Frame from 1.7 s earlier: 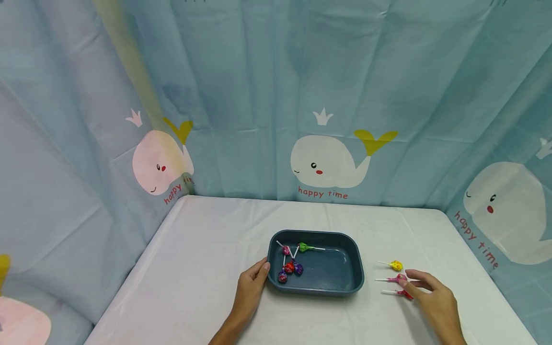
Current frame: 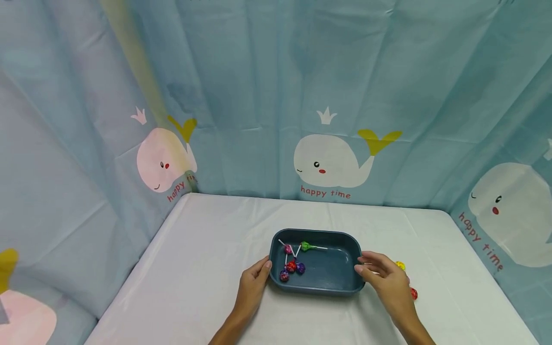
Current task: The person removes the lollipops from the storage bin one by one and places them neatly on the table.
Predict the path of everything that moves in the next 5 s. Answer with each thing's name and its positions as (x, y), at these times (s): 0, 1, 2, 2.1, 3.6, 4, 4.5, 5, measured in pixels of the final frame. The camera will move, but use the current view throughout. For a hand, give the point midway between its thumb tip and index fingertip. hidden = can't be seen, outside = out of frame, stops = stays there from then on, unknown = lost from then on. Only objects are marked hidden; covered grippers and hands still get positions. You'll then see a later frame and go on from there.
purple lollipop: (300, 267) (300, 267) (300, 267) (300, 267) (299, 263) (305, 258) (318, 261) (333, 262)
right hand: (354, 260) (323, 256) (302, 257) (301, 258) (292, 267) (298, 262) (311, 261) (328, 261)

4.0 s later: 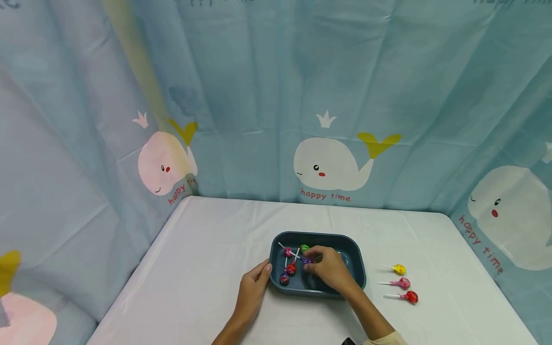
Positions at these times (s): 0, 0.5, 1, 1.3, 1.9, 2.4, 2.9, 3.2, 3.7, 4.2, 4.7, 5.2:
purple lollipop: (305, 261) (318, 264) (333, 265) (342, 265) (359, 274) (378, 283) (394, 291) (403, 297) (413, 307) (416, 312) stops
right hand: (298, 264) (311, 264) (328, 263) (336, 264) (356, 271) (373, 279) (390, 289) (400, 296) (409, 308) (415, 315) (415, 313) (415, 297)

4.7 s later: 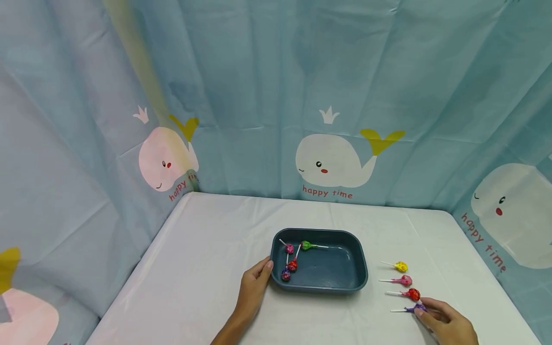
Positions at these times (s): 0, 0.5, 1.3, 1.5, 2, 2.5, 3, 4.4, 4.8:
right hand: (416, 311) (417, 295) (378, 273) (369, 271) (349, 264) (336, 259) (322, 253) (304, 244) (302, 245)

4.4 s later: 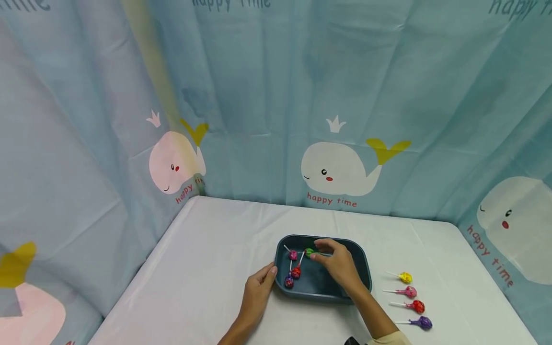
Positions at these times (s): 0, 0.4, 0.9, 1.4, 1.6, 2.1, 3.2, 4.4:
green lollipop: (311, 253) (311, 253) (309, 253) (309, 260) (310, 260) (319, 253) (334, 260) (361, 272)
right hand: (308, 251) (306, 252) (300, 255) (301, 263) (301, 262) (310, 254) (330, 258) (357, 269)

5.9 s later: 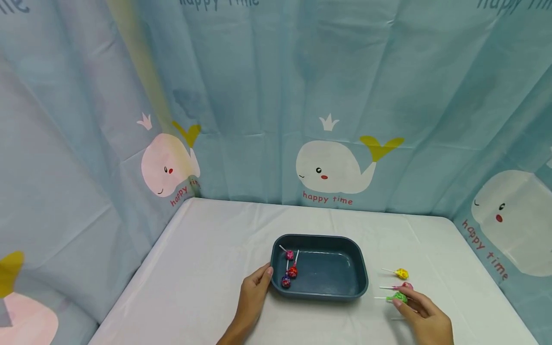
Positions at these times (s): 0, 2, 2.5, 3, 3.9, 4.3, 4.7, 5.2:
green lollipop: (398, 298) hidden hidden (428, 336) stops

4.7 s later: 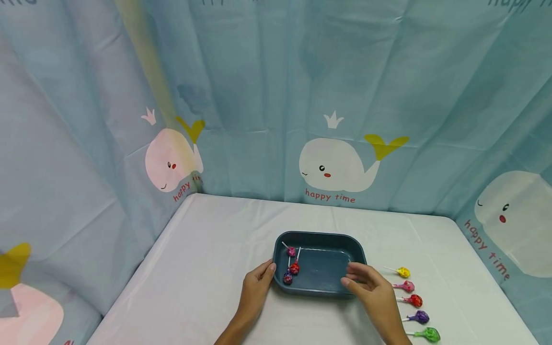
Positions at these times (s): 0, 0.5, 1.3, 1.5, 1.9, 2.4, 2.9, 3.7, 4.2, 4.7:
red lollipop: (295, 267) (295, 267) (295, 267) (295, 267) (295, 267) (295, 267) (294, 268) (301, 268) (317, 257) (336, 256)
right hand: (341, 270) (325, 269) (306, 263) (302, 262) (296, 262) (289, 263) (286, 266) (289, 272) (305, 263) (325, 259)

